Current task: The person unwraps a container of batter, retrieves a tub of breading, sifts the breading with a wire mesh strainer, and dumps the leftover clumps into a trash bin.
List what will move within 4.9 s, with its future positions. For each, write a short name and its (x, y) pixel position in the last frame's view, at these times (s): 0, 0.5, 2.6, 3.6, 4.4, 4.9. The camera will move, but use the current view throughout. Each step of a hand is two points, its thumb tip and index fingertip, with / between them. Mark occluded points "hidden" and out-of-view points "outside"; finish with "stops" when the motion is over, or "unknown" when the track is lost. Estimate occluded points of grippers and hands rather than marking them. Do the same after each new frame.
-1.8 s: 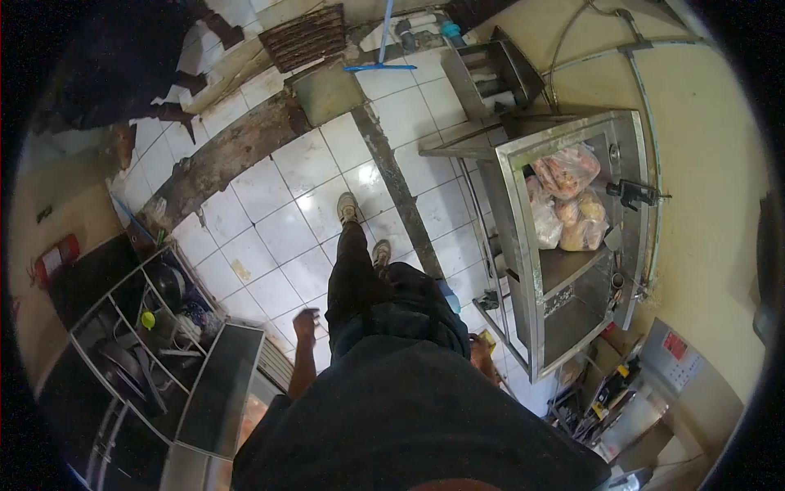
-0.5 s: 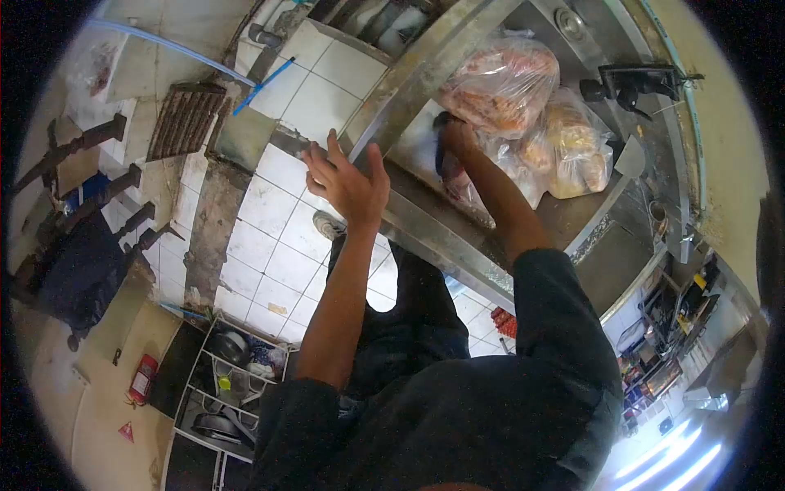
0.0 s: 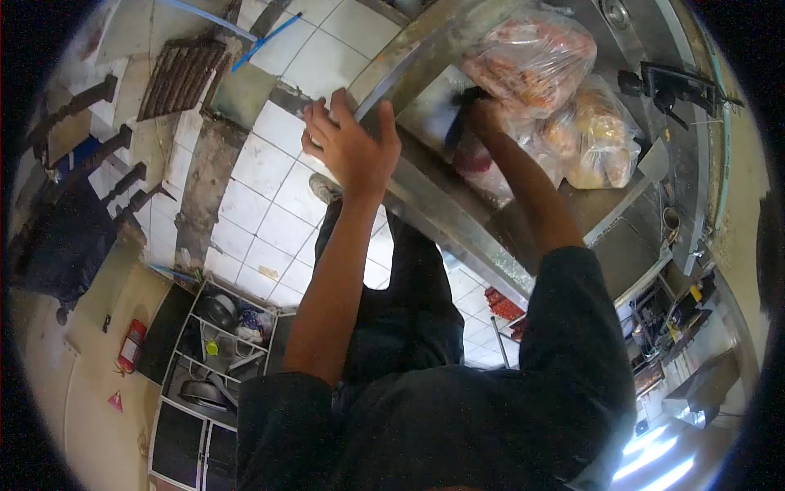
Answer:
black plastic bag: (461, 115) (471, 126) (489, 132) (494, 128) (500, 130) (502, 129)
left hand: (387, 106)/(342, 90) (372, 111)/(333, 97) (643, 49)/(628, 18) (486, 121)/(489, 110) (492, 91)/(506, 89) (493, 101)/(497, 95)
right hand: (473, 115)/(479, 108) (479, 147)/(486, 133) (485, 153)/(492, 148) (488, 151)/(495, 146) stops

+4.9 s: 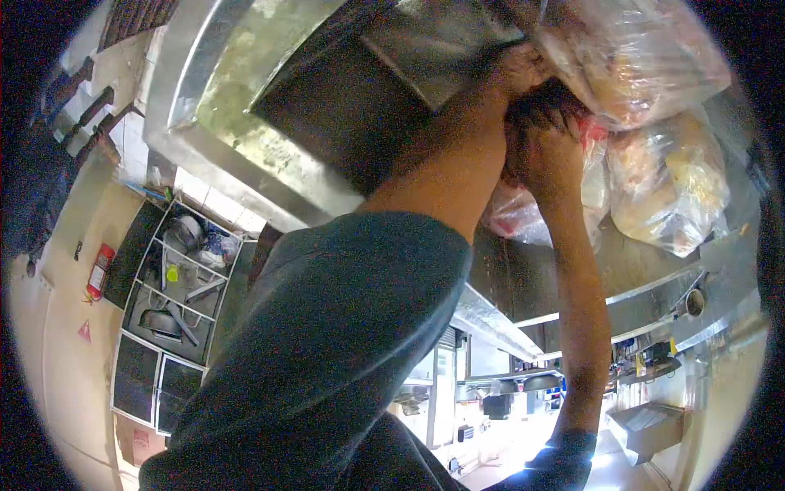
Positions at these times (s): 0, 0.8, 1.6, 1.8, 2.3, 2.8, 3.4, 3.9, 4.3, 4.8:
right hand: (520, 132)/(525, 119) outside outside (416, 411)/(417, 402) (304, 334)/(296, 331) (434, 411)/(441, 401) (403, 358)/(399, 352) (509, 429)/(510, 427) (555, 424)/(560, 418) (600, 452)/(605, 450)

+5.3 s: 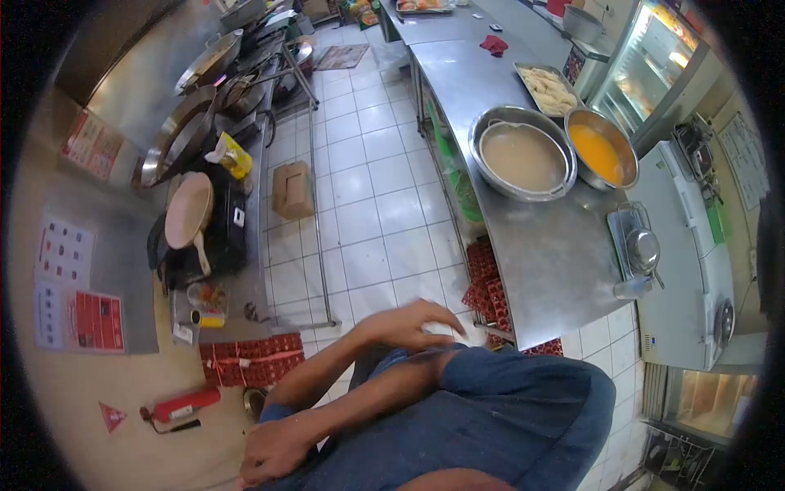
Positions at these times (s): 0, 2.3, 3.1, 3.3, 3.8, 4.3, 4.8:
left hand: (450, 332)/(464, 320) (523, 402)/(514, 408) (672, 424)/(665, 411) (682, 413)/(677, 402) (718, 338)/(716, 328) (714, 301)/(706, 297) (718, 285)/(713, 279)
right hand: (248, 480)/(259, 476) outside (690, 430)/(691, 425) (702, 387)/(702, 383) (732, 262)/(729, 262) (715, 227)/(714, 228) (712, 244)/(713, 247)

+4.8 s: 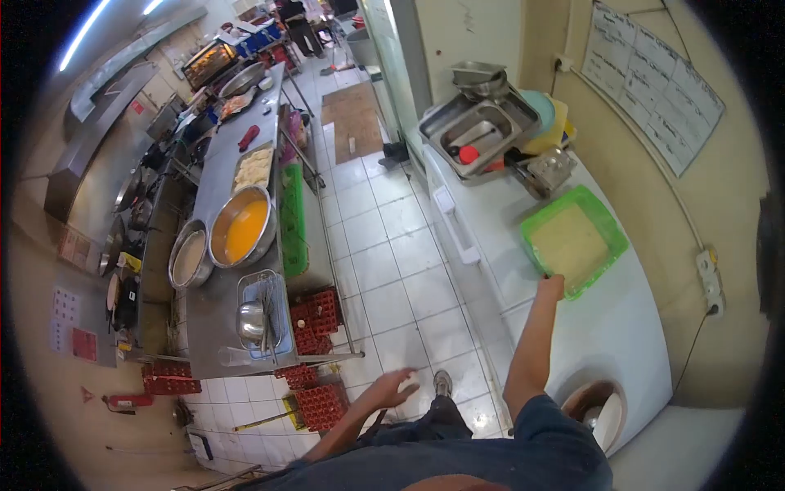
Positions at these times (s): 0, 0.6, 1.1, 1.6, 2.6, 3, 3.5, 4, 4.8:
green plastic tub of batter: (573, 242) (544, 276) (536, 283) (431, 357) (219, 478) (175, 456) (152, 425) (142, 379) (138, 284)
clear plastic wrap: (574, 239) (546, 274) (537, 281) (425, 359) (213, 479) (170, 456) (148, 425) (139, 378) (136, 282)
left hand: (419, 386)/(416, 370) (507, 295)/(500, 291) (511, 313)/(506, 304) (391, 390)/(385, 377) outside/(214, 488) (178, 469)/(178, 467) (151, 430)/(151, 429) (136, 386)/(137, 383) (135, 289)/(134, 287)
right hand: (544, 278)/(553, 282) (568, 307)/(576, 321) (576, 248)/(592, 244) (488, 312)/(497, 305) (229, 460)/(235, 456) (174, 439)/(179, 436) (151, 417)/(155, 413) (149, 375)/(153, 371) (140, 280)/(144, 277)

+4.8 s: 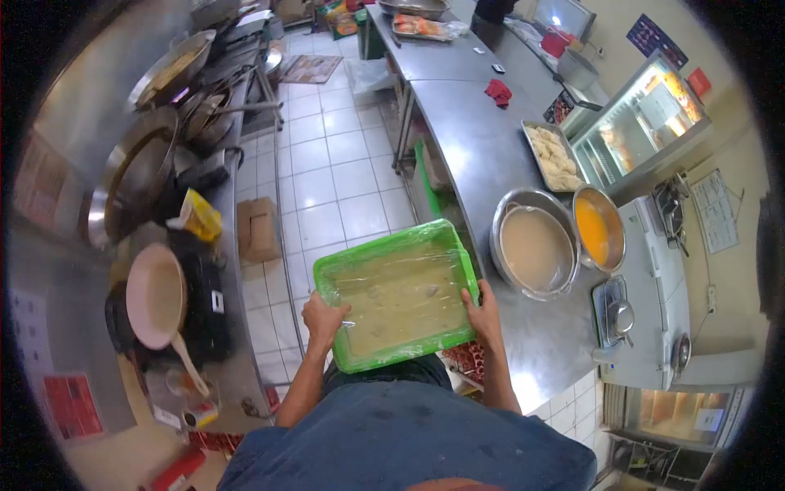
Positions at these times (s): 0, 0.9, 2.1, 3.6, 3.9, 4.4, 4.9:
green plastic tub of batter: (395, 296) (398, 96) (434, 44) (435, 51) (434, 52) (433, 49) (436, 58)
clear plastic wrap: (395, 293) (398, 95) (435, 44) (435, 44) (433, 44) (432, 39) (436, 45)
kitchen knife with dark handle: (392, 36) (392, 36) (398, 35) (407, 21) (412, 25) (418, 16) (440, 42)
left hand: (345, 307)/(326, 299) (365, 90)/(356, 87) (386, 43)/(385, 48) (406, 38)/(405, 41) (407, 37)/(404, 40) (408, 34)/(412, 32) (419, 42)/(426, 41)
right hand: (463, 292)/(471, 285) (441, 93)/(444, 98) (399, 34)/(405, 35) (409, 22)/(410, 23) (415, 24)/(416, 27) (422, 14)/(424, 18) (432, 42)/(438, 47)

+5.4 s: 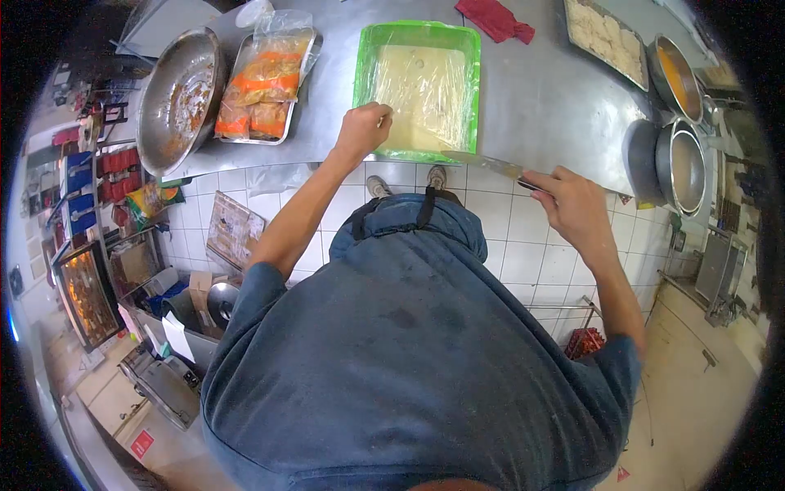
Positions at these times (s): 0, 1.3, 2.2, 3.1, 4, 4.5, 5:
clear plastic wrap: (418, 83) (399, 73) (399, 71) (366, 64) (357, 70) (357, 78) (361, 65)
kitchen knife with dark handle: (500, 168) (549, 50) (503, 97) (503, 91) stops
left hand: (388, 118)/(389, 111) (394, 116)/(388, 112) (441, 19)/(435, 20) (356, 21)/(350, 27) (343, 58)/(343, 66) (340, 68)/(347, 74) (353, 34)/(342, 48)
right hand: (538, 192)/(531, 171) (552, 65)/(551, 51) (499, 100)/(505, 95) (465, 86)/(469, 91) stops

